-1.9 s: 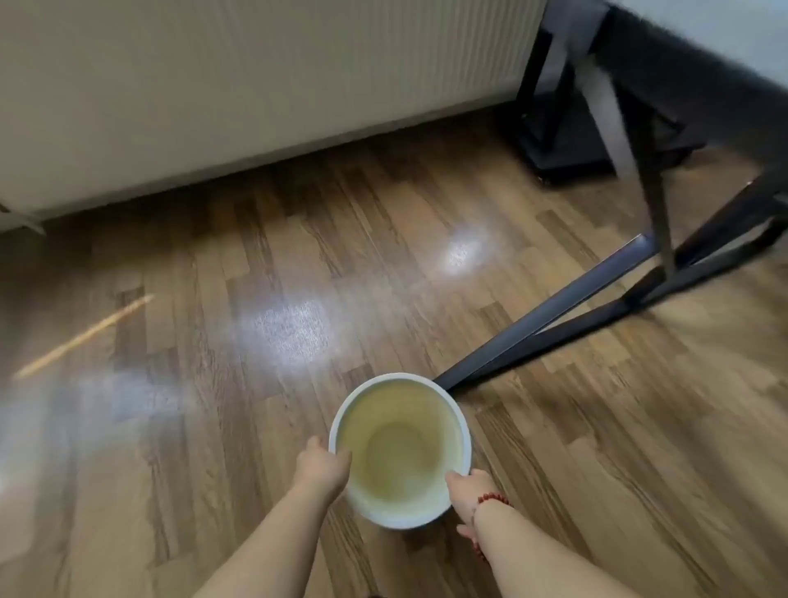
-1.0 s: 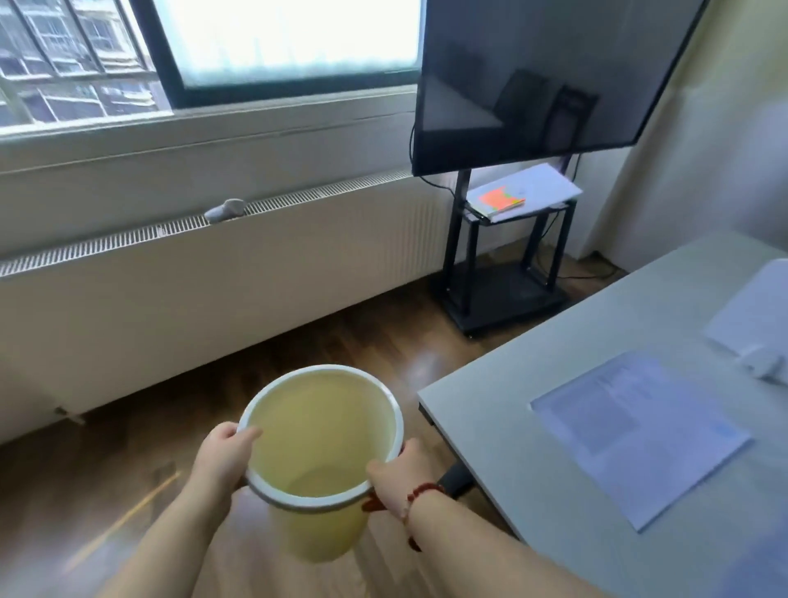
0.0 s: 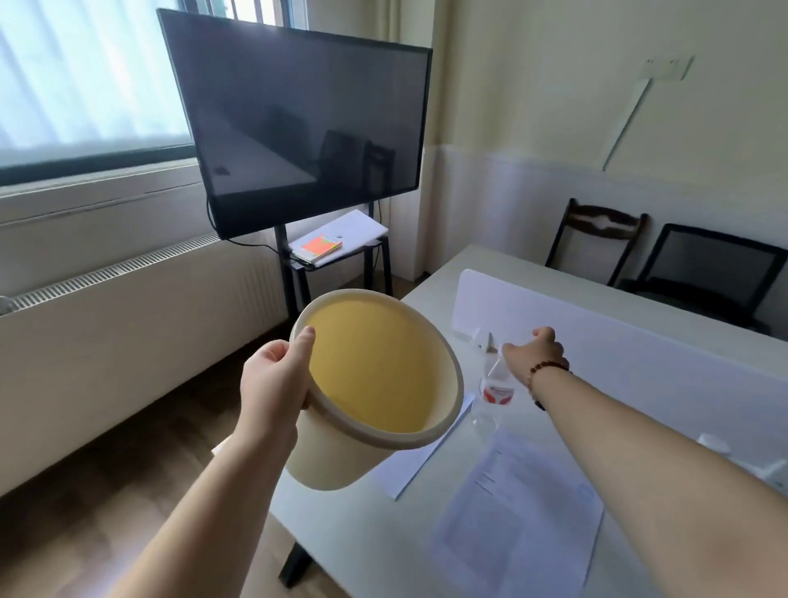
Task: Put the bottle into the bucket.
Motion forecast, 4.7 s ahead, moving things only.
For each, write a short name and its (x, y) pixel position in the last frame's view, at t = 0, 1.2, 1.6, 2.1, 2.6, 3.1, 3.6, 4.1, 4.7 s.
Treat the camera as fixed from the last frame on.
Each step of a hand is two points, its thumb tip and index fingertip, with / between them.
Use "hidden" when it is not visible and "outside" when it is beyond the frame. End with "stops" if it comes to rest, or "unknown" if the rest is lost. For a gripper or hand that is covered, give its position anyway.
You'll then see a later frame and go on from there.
cream plastic bucket: (369, 386) (413, 410) (479, 453) (552, 470) (598, 487) (622, 501) (705, 565) outside outside
clear bottle with red label: (495, 391) (445, 326) (471, 407) (570, 475) (618, 495) (645, 511) outside outside outside
clear bottle with red label: (714, 449) (714, 449) (714, 449) (714, 449) (692, 492) outside (706, 531) outside outside
left hand: (307, 328)/(292, 366) (358, 331)/(350, 362) (430, 359)/(429, 379) (488, 378)/(479, 401) (533, 403)/(529, 427) (554, 401)/(550, 433) (633, 439)/(615, 464) (743, 500)/(714, 530) outside
right hand: (510, 344)/(537, 334) (496, 277)/(502, 279) (504, 380)/(521, 378) (649, 362)/(651, 357) (691, 453)/(691, 436) outside (716, 473)/(711, 454) outside outside

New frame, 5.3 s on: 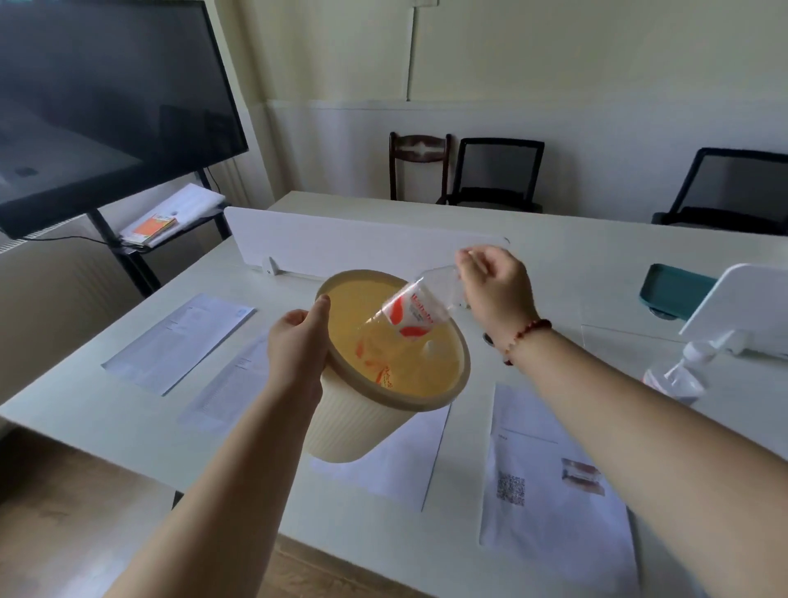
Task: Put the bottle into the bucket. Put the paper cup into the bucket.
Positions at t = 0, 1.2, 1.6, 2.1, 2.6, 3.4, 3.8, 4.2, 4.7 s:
cream plastic bucket: (383, 363) (551, 390) (581, 395) (574, 403) (659, 415) outside outside outside outside
clear bottle with red label: (412, 374) (578, 406) (610, 414) (602, 405) (688, 420) outside outside outside outside
clear bottle with red label: (373, 345) (563, 348) (592, 357) hidden hidden outside outside outside outside
clear bottle with red label: (416, 309) (579, 378) (609, 389) (602, 376) (685, 389) outside outside outside outside
clear bottle with red label: (677, 380) (670, 391) (680, 282) (592, 299) (653, 342) (759, 417) outside outside outside
left hand: (322, 296)/(326, 318) (486, 325)/(483, 344) (518, 324)/(513, 348) (503, 325)/(496, 348) (592, 334)/(578, 356) (740, 373)/(739, 395) outside outside outside
right hand: (462, 250)/(459, 260) (689, 361)/(692, 359) (730, 263)/(736, 266) (708, 265)/(694, 285) (650, 388)/(645, 356) outside outside outside outside

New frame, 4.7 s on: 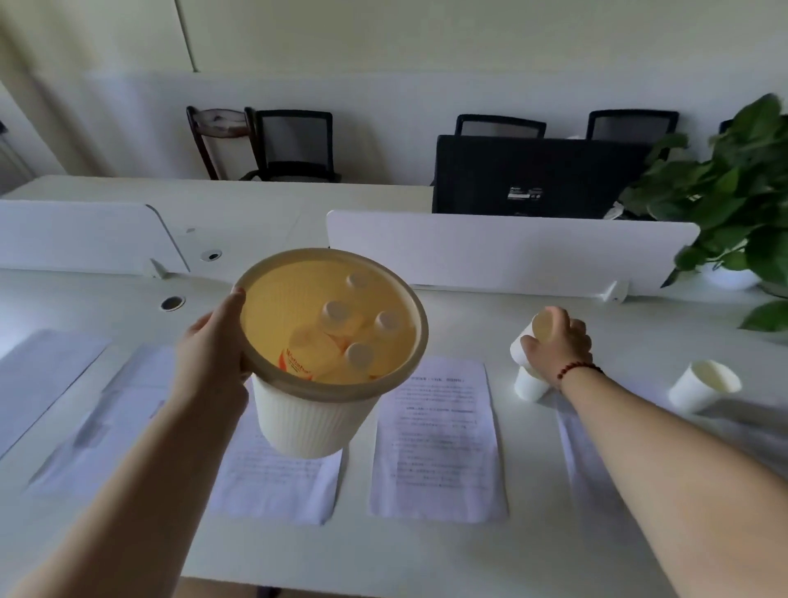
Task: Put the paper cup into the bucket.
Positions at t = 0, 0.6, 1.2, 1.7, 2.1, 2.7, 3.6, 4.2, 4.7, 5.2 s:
cream plastic bucket: (329, 348) (438, 355) (454, 350) (584, 342) (659, 337) (705, 335) (784, 323) outside (775, 306) (749, 317)
clear bottle with red label: (351, 363) (462, 362) (480, 363) (610, 359) (682, 349) (728, 347) outside outside outside (769, 350)
clear bottle with red label: (351, 290) (443, 295) (465, 292) (604, 285) (670, 279) (715, 281) outside outside outside hidden
clear bottle with red label: (378, 330) (476, 328) (495, 329) (633, 329) (697, 316) (739, 316) outside outside outside hidden
clear bottle with red label: (316, 340) (426, 349) (441, 347) (573, 338) (650, 333) (698, 329) (776, 318) (782, 311) (764, 306) (741, 309)
white paper cup: (531, 339) (547, 360) (556, 330) (735, 349) (724, 361) (755, 335) outside outside outside outside
white paper cup: (532, 383) (546, 381) (546, 337) (727, 359) (716, 371) (744, 340) outside outside outside outside
white paper cup: (703, 386) (703, 386) (703, 386) (703, 386) (717, 389) (744, 344) outside outside outside outside
left hand: (241, 288)/(248, 310) (354, 315)/(360, 340) (373, 302)/(379, 325) (511, 281)/(514, 303) (597, 292)/(602, 317) (655, 287)/(664, 306) (735, 268)/(728, 287) (736, 259)/(737, 278) (721, 253)/(719, 268) (709, 256)/(696, 274)
right hand: (529, 338)/(545, 315) (541, 366)/(541, 345) (545, 329)/(562, 309) (715, 354)/(750, 327) (706, 367)/(719, 345) (734, 347)/(752, 324) outside outside outside outside

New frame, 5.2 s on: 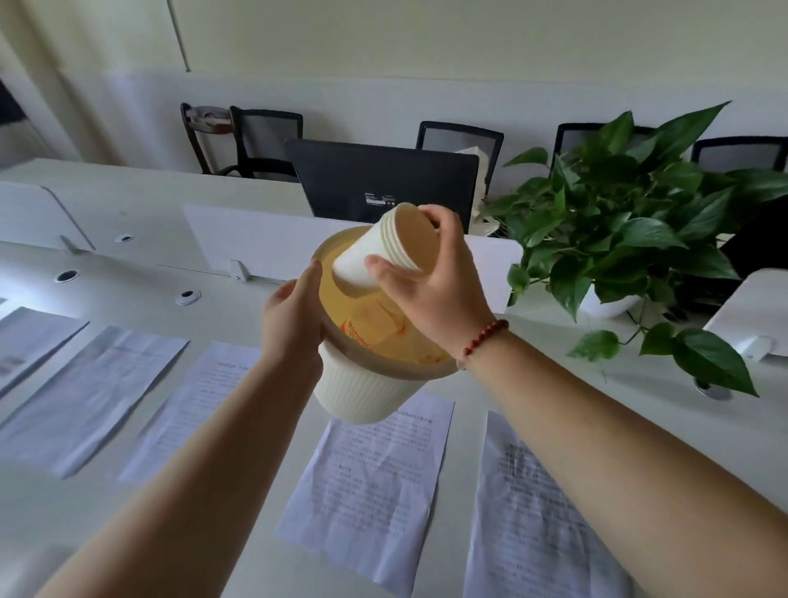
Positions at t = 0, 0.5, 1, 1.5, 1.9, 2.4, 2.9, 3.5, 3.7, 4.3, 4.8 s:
cream plastic bucket: (382, 330) (352, 349) (223, 380) outside outside outside outside outside outside outside outside
clear bottle with red label: (398, 367) (327, 387) (245, 410) outside outside outside outside outside outside outside outside
clear bottle with red label: (373, 322) (323, 355) (228, 361) outside outside outside outside outside outside outside outside
white paper cup: (394, 245) (326, 275) (178, 368) outside outside outside outside outside outside outside outside
white paper cup: (385, 250) (321, 279) (177, 375) outside outside outside outside outside outside outside outside
white paper cup: (377, 255) (317, 284) (183, 379) outside outside outside outside outside outside outside outside
white paper cup: (367, 260) (312, 288) (181, 387) outside outside outside outside outside outside outside outside
left hand: (318, 264)/(333, 282) (276, 288)/(293, 304) (111, 339)/(137, 352) outside outside outside outside outside outside outside outside
right hand: (370, 259)/(419, 209) (311, 302)/(328, 274) (172, 286)/(214, 247) (38, 338)/(44, 336) outside outside outside outside outside outside outside

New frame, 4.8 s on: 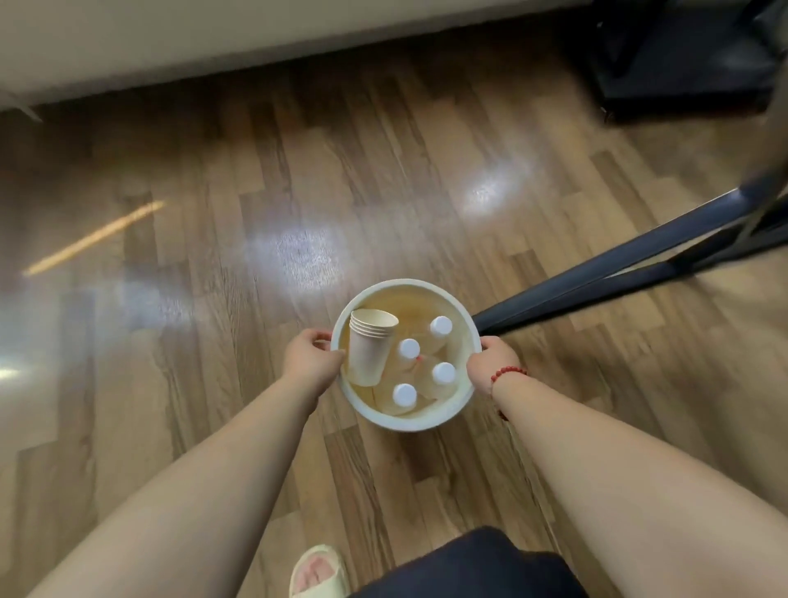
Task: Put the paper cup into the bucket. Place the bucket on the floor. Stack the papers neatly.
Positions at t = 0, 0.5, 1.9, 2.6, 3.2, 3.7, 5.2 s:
cream plastic bucket: (405, 355) (382, 368) hidden hidden hidden hidden hidden
clear bottle with red label: (401, 396) (377, 406) hidden hidden hidden hidden hidden
clear bottle with red label: (436, 332) (416, 348) hidden hidden hidden hidden hidden
clear bottle with red label: (440, 376) (412, 392) hidden hidden hidden hidden hidden
clear bottle with red label: (405, 354) (383, 366) hidden hidden hidden hidden hidden
white paper cup: (371, 342) (349, 350) hidden hidden hidden hidden hidden
white paper cup: (369, 346) (348, 356) hidden hidden hidden hidden hidden
white paper cup: (368, 351) (347, 361) hidden hidden hidden hidden hidden
white paper cup: (367, 358) (345, 367) hidden hidden hidden hidden hidden
left hand: (339, 353)/(336, 338) (306, 341)/(284, 329) unknown
right hand: (472, 361)/(464, 355) (443, 354)/(462, 331) unknown

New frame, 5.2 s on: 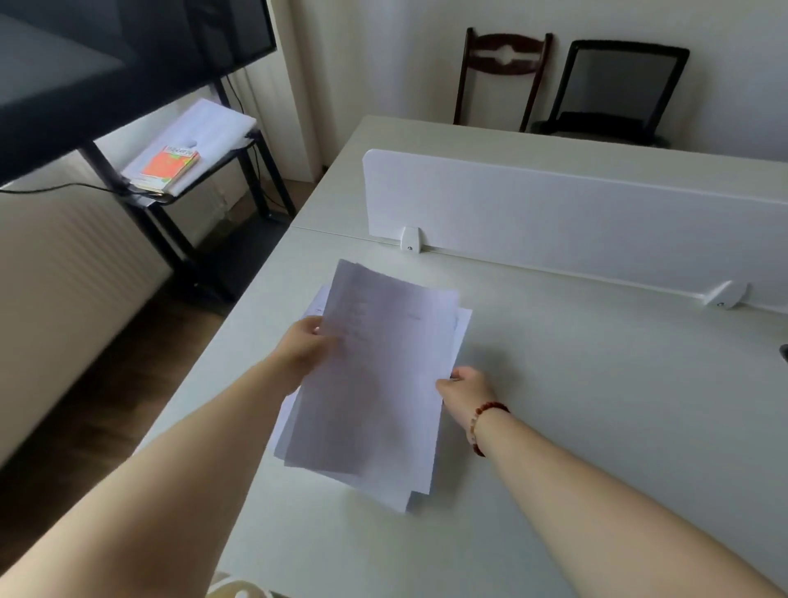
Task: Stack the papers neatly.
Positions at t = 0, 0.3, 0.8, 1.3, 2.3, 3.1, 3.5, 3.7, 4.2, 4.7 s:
printed sheet with blue logo: (302, 376) (302, 376) (361, 378) (434, 318) (442, 395) (437, 419) (435, 402) (435, 402) (435, 402) hidden
printed sheet with blue logo: (373, 397) (338, 398) (368, 388) (435, 319) (442, 395) (437, 419) (435, 402) (435, 402) (435, 402) hidden
white sheet with sparse text: (373, 376) (337, 388) (368, 380) (434, 321) (442, 395) (437, 419) (435, 402) (435, 402) (435, 402) hidden
left hand: (343, 346)/(348, 335) (298, 347)/(294, 339) (335, 358)/(339, 347) (394, 324)/(389, 298) (399, 396)/(414, 396) (406, 410)/(382, 381) (449, 384)/(431, 358) (598, 421)/(593, 405) outside outside
right hand: (444, 389)/(441, 386) (392, 370)/(389, 369) (419, 368)/(427, 349) (487, 337)/(502, 309) (507, 424)/(505, 425) (504, 459)/(503, 442) (540, 449)/(553, 434) (682, 482)/(689, 466) outside outside

